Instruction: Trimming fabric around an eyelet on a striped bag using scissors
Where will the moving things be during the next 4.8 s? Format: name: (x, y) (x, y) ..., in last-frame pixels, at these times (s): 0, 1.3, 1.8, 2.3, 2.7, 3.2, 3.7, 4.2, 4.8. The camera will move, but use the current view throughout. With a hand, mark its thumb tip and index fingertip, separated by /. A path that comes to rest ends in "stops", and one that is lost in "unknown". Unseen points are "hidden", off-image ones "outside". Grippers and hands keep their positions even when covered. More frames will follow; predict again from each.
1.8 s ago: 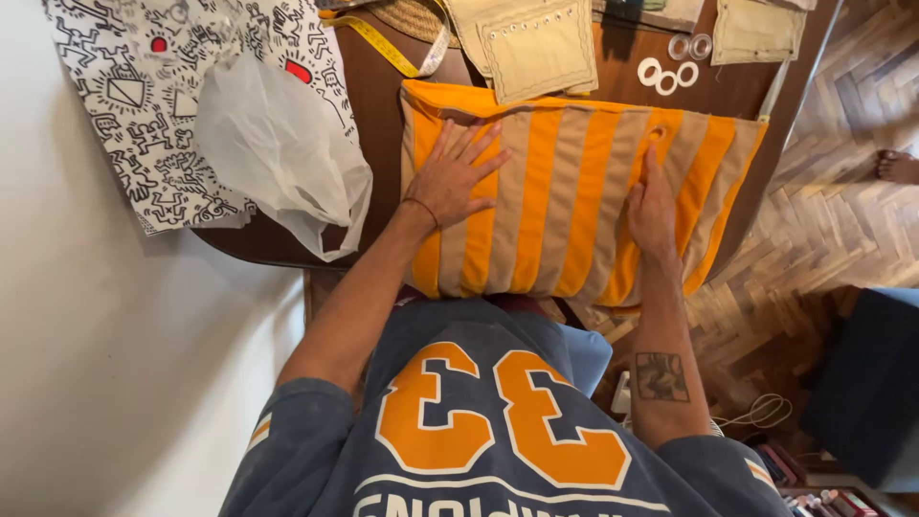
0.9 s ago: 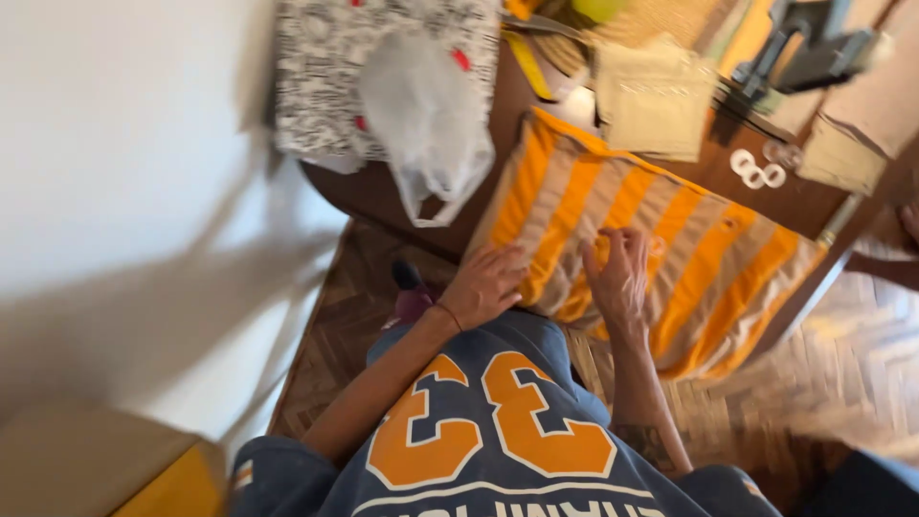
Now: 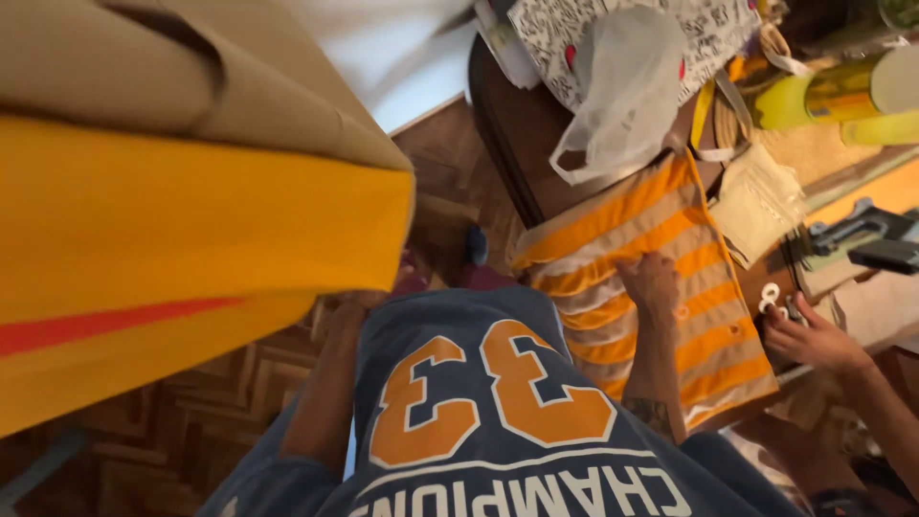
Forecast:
orange and tan striped bag: (646, 287) (778, 246) stops
beige fabric pocket piece: (761, 208) (761, 208) (761, 208) (784, 124) (757, 144) (761, 187) (791, 196) stops
left hand: (424, 275)/(401, 280) (356, 285)/(349, 275) (482, 226)/(478, 206) (448, 231)/(443, 212) (494, 216)/(490, 193) (681, 228)/(692, 191) (826, 241)/(794, 222) (756, 210)/(718, 217) (761, 217)/(723, 219)
right hand: (612, 259)/(645, 259) (606, 187)/(644, 164) (645, 90)/(649, 90) (720, 139)/(762, 144) (769, 142)/(767, 155) (806, 206)/(799, 203) (731, 216)/(742, 210) (769, 225)/(816, 229) (761, 215)/(779, 202)

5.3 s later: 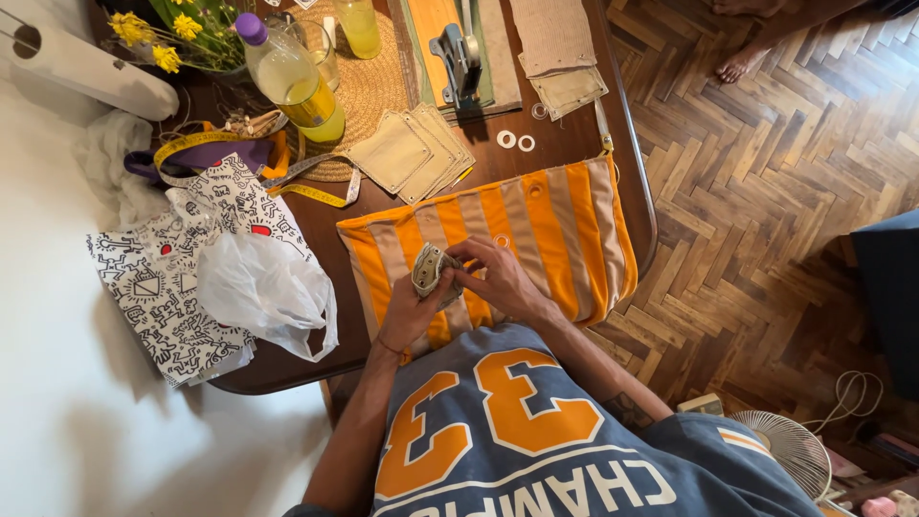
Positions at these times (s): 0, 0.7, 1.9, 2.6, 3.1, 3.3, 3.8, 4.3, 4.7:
beige fabric pocket piece: (432, 270) (431, 278) (433, 269) (447, 272) (451, 273) (453, 273) (456, 270) (448, 270) (459, 274)
left hand: (455, 268)/(446, 291) (454, 274)/(443, 299) (433, 262)/(404, 255) (421, 266)/(421, 262) (426, 260)/(426, 257) (426, 259)/(426, 256) (430, 257)/(429, 254) (424, 258)/(424, 254) (435, 272)/(429, 265)
right hand: (448, 272)/(442, 252) (444, 277)/(441, 263) (454, 275)/(449, 236) (471, 258)/(475, 242) (465, 255)/(469, 245) (465, 254)/(469, 244) (470, 252)/(474, 242) (473, 258)/(478, 248) (487, 256)/(492, 251)

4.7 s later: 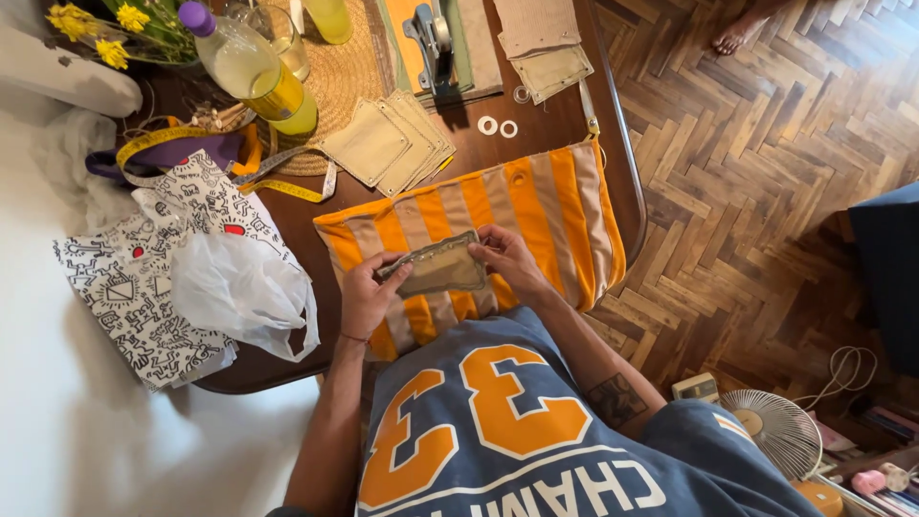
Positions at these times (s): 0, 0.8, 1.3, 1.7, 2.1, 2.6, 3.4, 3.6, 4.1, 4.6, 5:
beige fabric pocket piece: (438, 267) (439, 256) (439, 258) (433, 256) (423, 231) (367, 80) (361, 106) stops
metal eyelet: hidden hidden hidden hidden hidden hidden (487, 236) (485, 236) (483, 234) (426, 228) (408, 217)
left hand: (412, 267)/(407, 259) (411, 257)/(403, 251) (407, 257)/(402, 250) (398, 250)/(393, 239) (387, 217)/(383, 209) (358, 104)/(365, 95) (383, 237)/(377, 211) (390, 229)/(383, 200) (408, 215)/(400, 202) (405, 215)/(400, 209) (403, 216)/(400, 215)
right hand: (467, 248)/(472, 243) (468, 237)/(474, 232) (467, 238)/(473, 234) (467, 237)/(471, 235) (463, 214)/(468, 211) (467, 202)/(469, 204) (482, 250)/(488, 224) (482, 250)/(483, 225) (482, 250)/(479, 219) (423, 227)/(422, 213) (412, 224)/(407, 213)

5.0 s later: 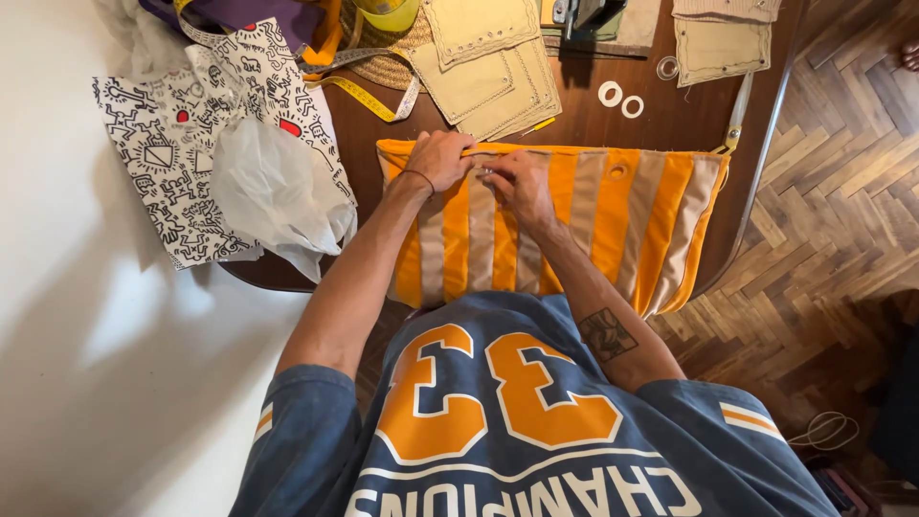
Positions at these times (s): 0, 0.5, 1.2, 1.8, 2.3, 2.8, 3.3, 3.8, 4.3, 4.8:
metal eyelet: (484, 172) (482, 170) (480, 183) (479, 195) stops
left hand: (476, 163)/(472, 160) (479, 176)/(473, 158) (472, 193)/(471, 197) (466, 211)/(476, 198) (473, 228)/(486, 198) (494, 228)/(488, 201) (490, 238)/(489, 200) (496, 243)/(493, 196) (483, 229)/(476, 195) (489, 224)/(484, 190)
right hand: (483, 177)/(482, 163) (484, 170)/(491, 145) (486, 194)/(494, 196) (500, 212)/(493, 204) (517, 216)/(489, 200) (511, 203)/(486, 193) (502, 209)/(490, 190) (509, 212)/(499, 194) (522, 217)/(498, 198) (500, 215)/(481, 197)

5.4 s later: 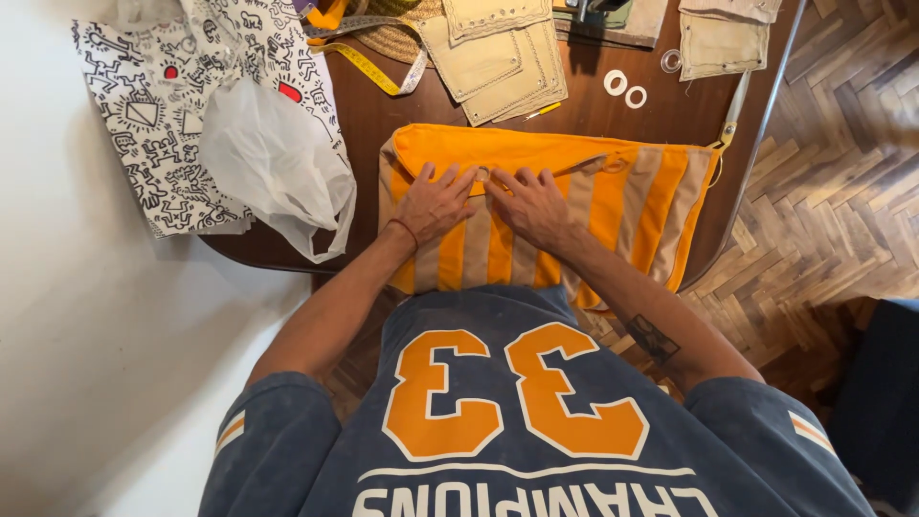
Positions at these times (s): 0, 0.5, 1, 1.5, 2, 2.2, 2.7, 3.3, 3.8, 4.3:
white plastic washer: (615, 82) (615, 82) (615, 82) (615, 82) (614, 80) (618, 79) (621, 86) (487, 170) stops
right hand: (498, 202)/(483, 178) (499, 202)/(482, 181) (497, 201)/(483, 180) (518, 167)/(516, 154) (601, 87)/(628, 72) (604, 86)/(626, 72) (625, 79)/(628, 81) (491, 171)/(494, 162) stops

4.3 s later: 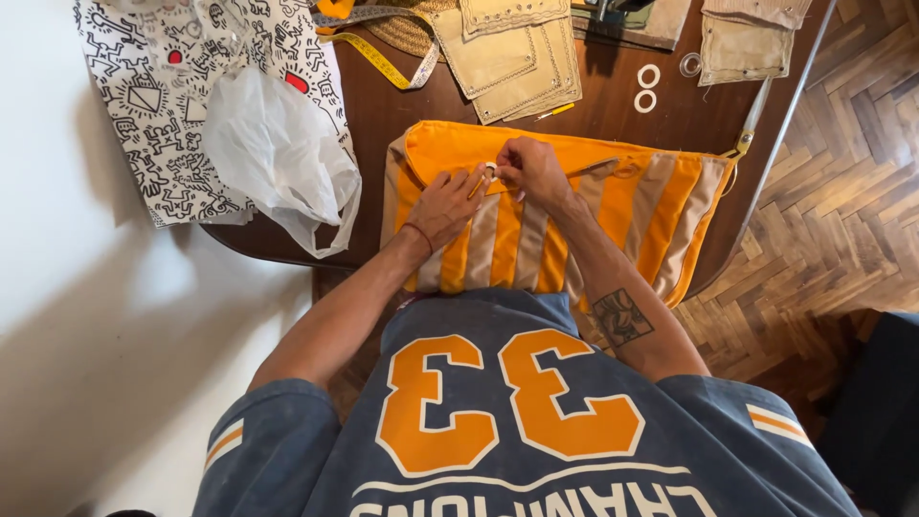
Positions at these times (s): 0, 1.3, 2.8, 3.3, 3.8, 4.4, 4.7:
brass-handled scissors: (748, 134) (743, 132) (502, 219) (500, 222) (495, 221) (495, 217) (496, 210)
left hand: (478, 204)/(488, 183) (490, 178)/(494, 169) stops
right hand: (494, 171)/(499, 168) (714, 148)/(742, 153) (498, 238)/(508, 240) (493, 239)/(502, 245) (487, 237)/(492, 243) (488, 240)/(500, 239) (492, 236)/(505, 238)

